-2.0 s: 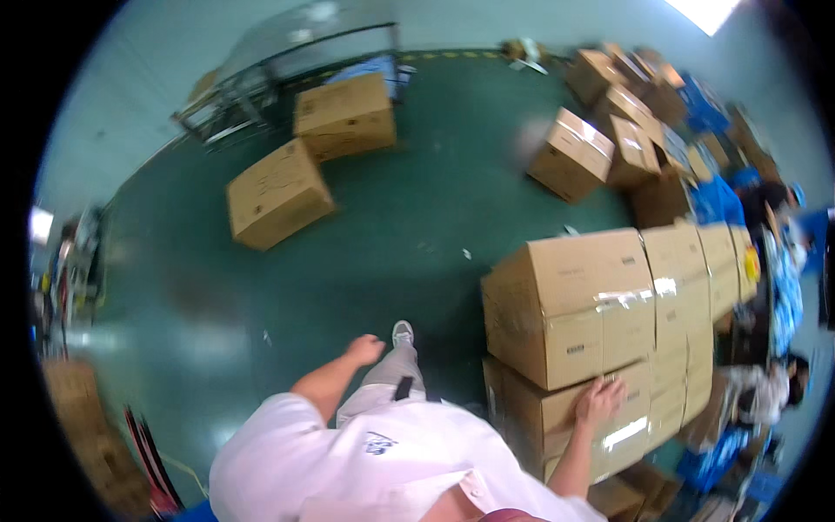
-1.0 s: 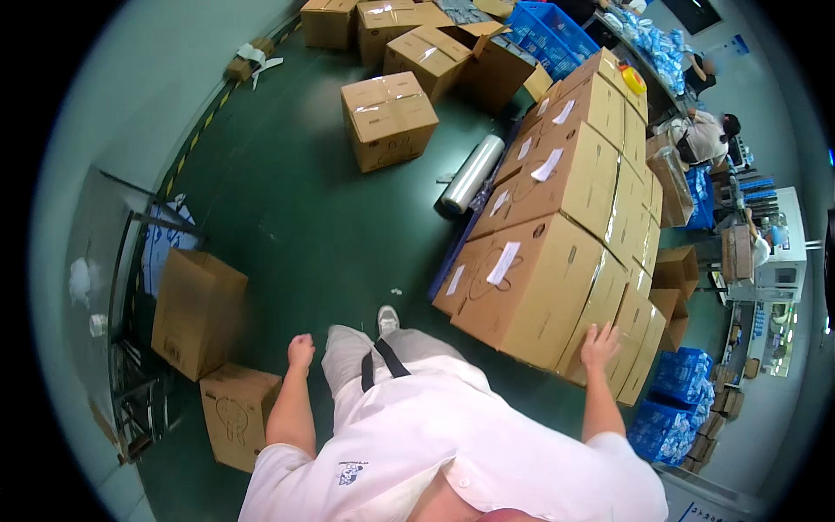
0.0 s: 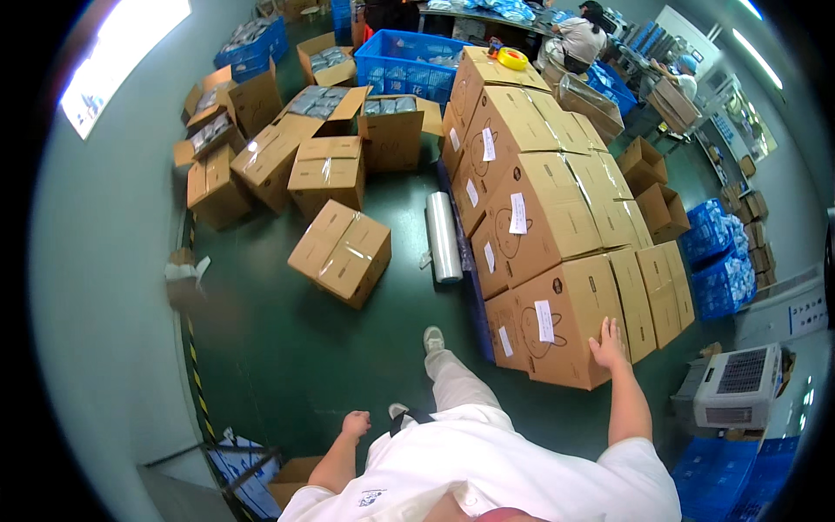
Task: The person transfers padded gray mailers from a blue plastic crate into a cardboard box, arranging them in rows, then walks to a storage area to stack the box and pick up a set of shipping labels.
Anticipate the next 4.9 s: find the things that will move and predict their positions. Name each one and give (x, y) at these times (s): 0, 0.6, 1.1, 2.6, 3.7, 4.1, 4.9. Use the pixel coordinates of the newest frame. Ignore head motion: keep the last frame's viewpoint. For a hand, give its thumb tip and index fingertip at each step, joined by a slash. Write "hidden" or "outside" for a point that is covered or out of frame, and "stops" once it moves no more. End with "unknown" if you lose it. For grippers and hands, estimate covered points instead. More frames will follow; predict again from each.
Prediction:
left hand: (365, 412)/(367, 415) (397, 268)/(395, 273) (345, 316)/(343, 322) (272, 285)/(272, 294) (322, 333)/(326, 337) (334, 422)/(343, 426) (191, 362)/(197, 368)
right hand: (592, 341)/(609, 318) (515, 265)/(516, 247) (519, 242)/(515, 232) (411, 264)/(419, 269) (394, 263)/(401, 258) (323, 266)/(328, 262) (263, 271)/(273, 267)

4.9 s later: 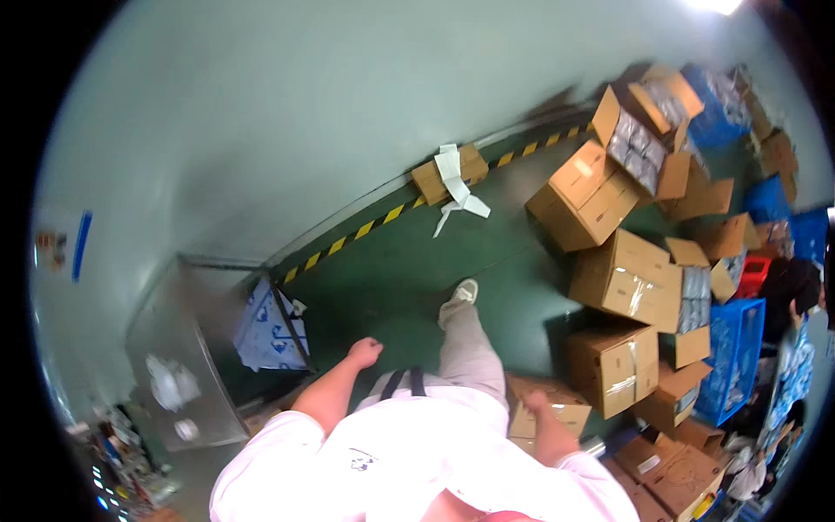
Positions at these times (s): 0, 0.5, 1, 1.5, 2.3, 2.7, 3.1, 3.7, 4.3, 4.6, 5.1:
folded stack of white shipping labels: (451, 172) (451, 172) (442, 174) (444, 175) (443, 169) (442, 168) (437, 171) (433, 174) (439, 174) (443, 173) (447, 177)
left hand: (376, 347)/(373, 347) (424, 205)/(417, 212) (443, 172)/(438, 173) (446, 172)/(437, 175) (443, 170)/(439, 176) (440, 171)/(438, 174) (435, 175)/(434, 183) (428, 172)/(429, 182) (431, 184)/(431, 187) (428, 191)/(434, 185) (441, 176)/(442, 179)
right hand: (517, 391)/(523, 393) (472, 212)/(483, 214) (441, 193)/(447, 197) (444, 183)/(458, 189) (433, 182)/(443, 183) (434, 178)/(438, 179) (447, 175)/(445, 174) (444, 174)/(445, 175) (439, 169)/(434, 184) (429, 183)/(435, 191) (439, 192)/(443, 194)

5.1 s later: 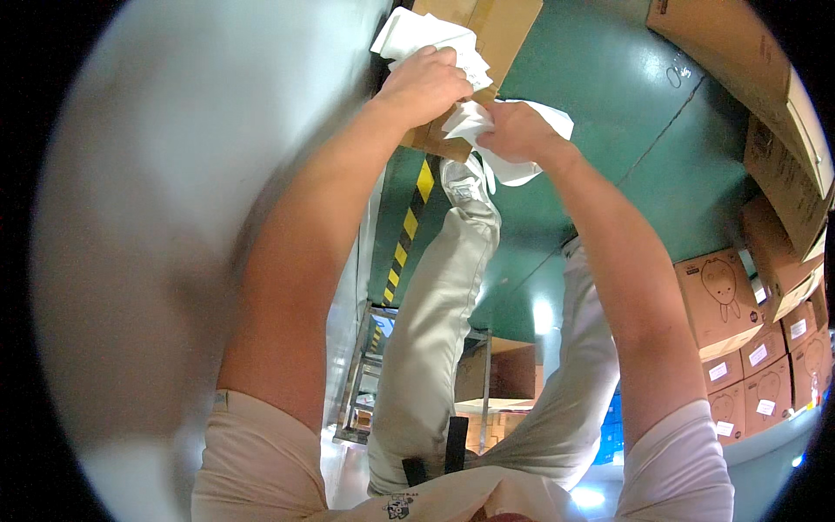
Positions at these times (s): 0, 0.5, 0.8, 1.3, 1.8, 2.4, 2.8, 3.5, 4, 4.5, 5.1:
folded stack of white shipping labels: (457, 73) (454, 75) (455, 72) (467, 82) (487, 91) (486, 96) (508, 101) (436, 100) outside hidden hidden
left hand: (449, 94)/(456, 95) (431, 71)/(436, 33) (434, 63)/(388, 18) (439, 73)/(435, 35) (458, 103)/(464, 76) (470, 80)/(474, 57) (444, 91)/(480, 90) (387, 104)/(426, 64) unknown
right hand: (480, 140)/(486, 122) (478, 139)/(485, 119) (480, 117)/(483, 91) (482, 109)/(488, 85) (499, 121)/(499, 91) (518, 110)/(509, 92) (516, 120)/(518, 105) (608, 98)/(584, 84) (534, 394)/(528, 383) unknown

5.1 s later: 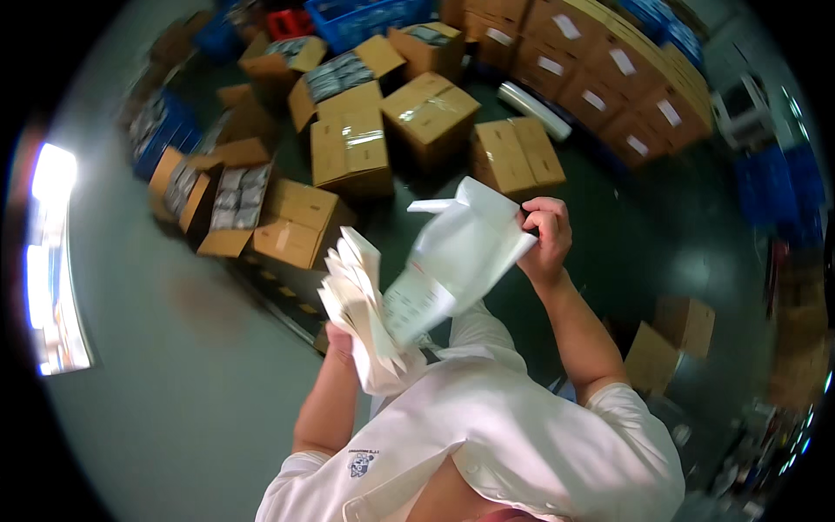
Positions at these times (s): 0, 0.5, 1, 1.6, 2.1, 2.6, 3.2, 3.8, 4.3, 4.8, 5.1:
folded stack of white shipping labels: (372, 311) (502, 211) (604, 178) (559, 129) (551, 71) (476, 76) (410, 18) (397, 7) outside (401, 49) (406, 61)
single white shipping label: hidden hidden (722, 272) (718, 215) (706, 157) (603, 156) outside outside outside outside outside
left hand: (346, 315)/(365, 279) (481, 199)/(510, 187) (555, 150)/(575, 149) (560, 99)/(576, 114) (504, 39)/(521, 48) (461, 38)/(469, 41) (372, 23)/(385, 27) (360, 21)/(379, 21) (397, 19)/(410, 20) (390, 39)/(391, 49) (397, 51)/(395, 64)
right hand: (514, 214)/(530, 223) (599, 250)/(619, 224) (716, 299)/(727, 293) (600, 221)/(593, 227) (646, 229)/(644, 208) (595, 139)/(574, 112) (520, 44)/(505, 38) (501, 16)/(496, 14) outside (513, 2)/outside outside

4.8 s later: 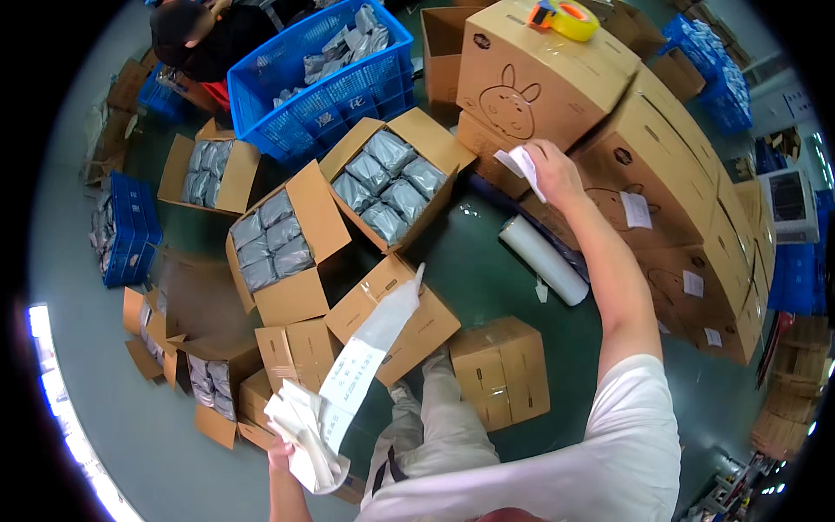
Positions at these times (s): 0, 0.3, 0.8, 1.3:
folded stack of white shipping labels: (308, 433) (323, 438) (326, 428) (330, 415)
single white shipping label: (527, 170) (496, 98) (514, 100) (528, 108)
left hand: (287, 455)/(294, 410) (304, 460)/(310, 419) (306, 443)/(315, 406) (303, 446)/(314, 395)
right hand: (540, 160)/(532, 148) (526, 108)/(513, 94) (528, 131)/(517, 116) (431, 300)/(420, 292)

